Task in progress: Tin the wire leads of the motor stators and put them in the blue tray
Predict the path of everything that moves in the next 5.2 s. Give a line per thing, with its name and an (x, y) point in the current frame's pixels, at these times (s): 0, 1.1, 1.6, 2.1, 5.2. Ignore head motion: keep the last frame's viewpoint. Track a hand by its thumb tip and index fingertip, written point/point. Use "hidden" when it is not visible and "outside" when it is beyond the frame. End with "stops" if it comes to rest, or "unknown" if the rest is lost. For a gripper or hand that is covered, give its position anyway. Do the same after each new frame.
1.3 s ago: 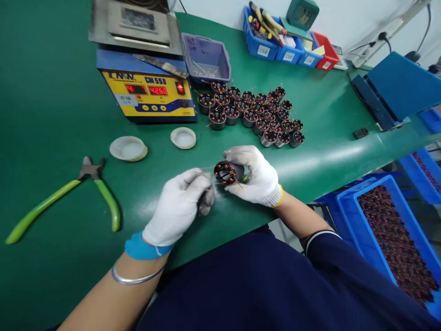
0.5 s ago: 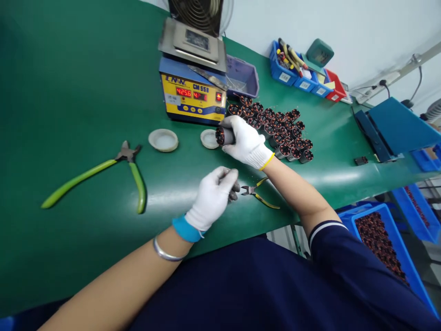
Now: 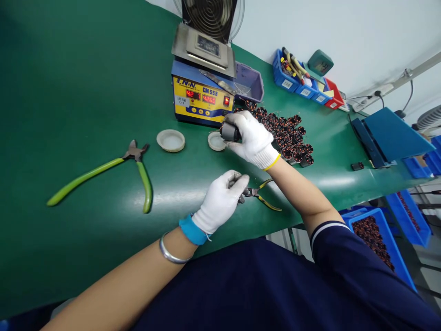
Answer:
copper-wound motor stator: (230, 131) hidden (213, 0) hidden (236, 172)

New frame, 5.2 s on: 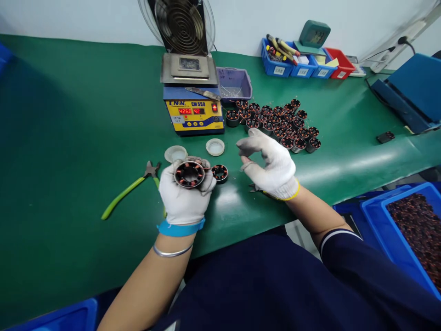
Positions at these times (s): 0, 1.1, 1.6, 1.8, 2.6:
right hand: (242, 164)/(229, 150) (222, 168)/(218, 163) (218, 173)/(216, 163) (219, 174)/(223, 169) (223, 162)/(223, 163)

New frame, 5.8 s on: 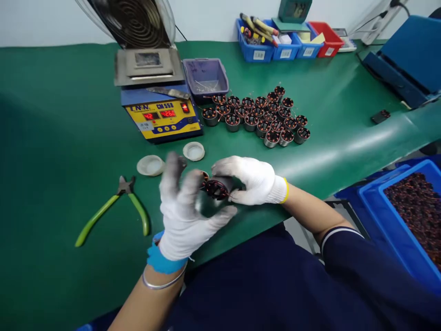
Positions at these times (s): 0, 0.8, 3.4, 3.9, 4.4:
copper-wound motor stator: (219, 188) (225, 179) hidden hidden (195, 123)
left hand: (236, 206)/(206, 168) (154, 175)/(168, 189) (136, 171)/(149, 171) (141, 170)/(156, 170) (126, 175)/(137, 173)
right hand: (228, 194)/(212, 175) (229, 193)/(222, 168) unknown

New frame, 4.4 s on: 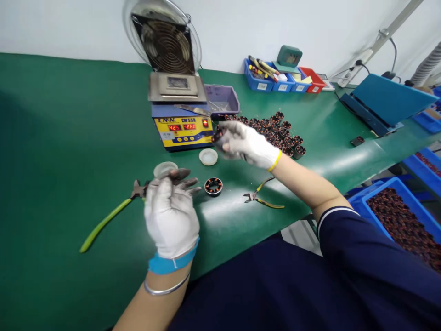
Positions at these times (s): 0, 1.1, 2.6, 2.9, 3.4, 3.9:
copper-wound motor stator: (214, 187) (215, 186) (199, 204) stops
copper-wound motor stator: (220, 137) (253, 169) (252, 184) (254, 183) (253, 187) (254, 188)
left hand: (168, 176)/(172, 175) (233, 197)/(222, 185) (231, 215)/(219, 205) (230, 214)/(219, 204) (227, 213)/(219, 205) (232, 214)/(222, 204)
right hand: (220, 145)/(217, 126) (240, 160)/(234, 163) (237, 174)/(226, 190) (239, 174)/(230, 190) (234, 208)/(231, 181) (233, 209)/(233, 182)

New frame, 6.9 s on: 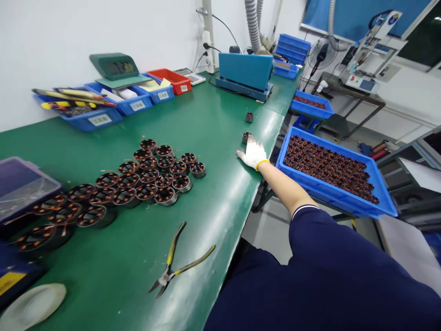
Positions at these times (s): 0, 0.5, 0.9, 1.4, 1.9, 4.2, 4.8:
copper-wound motor stator: (247, 138) (248, 128) (243, 123) stops
copper-wound motor stator: (166, 196) (166, 196) (166, 196) (160, 211) (101, 330) hidden hidden
right hand: (238, 151)/(250, 135) (235, 143)/(243, 133) (199, 179)/(196, 153) (156, 226)/(133, 215) outside/(79, 306) outside outside

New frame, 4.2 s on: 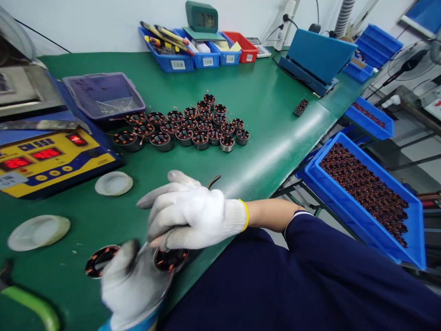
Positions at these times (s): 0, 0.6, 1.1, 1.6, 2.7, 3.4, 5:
copper-wound motor stator: hidden hidden (160, 238) (189, 222) (188, 214) (124, 166) hidden
right hand: (147, 245)/(155, 238) (150, 233)/(142, 242) (171, 228)/(179, 224) (191, 225)/(161, 219) (190, 225)/(163, 209) (133, 176)/(112, 162) unknown

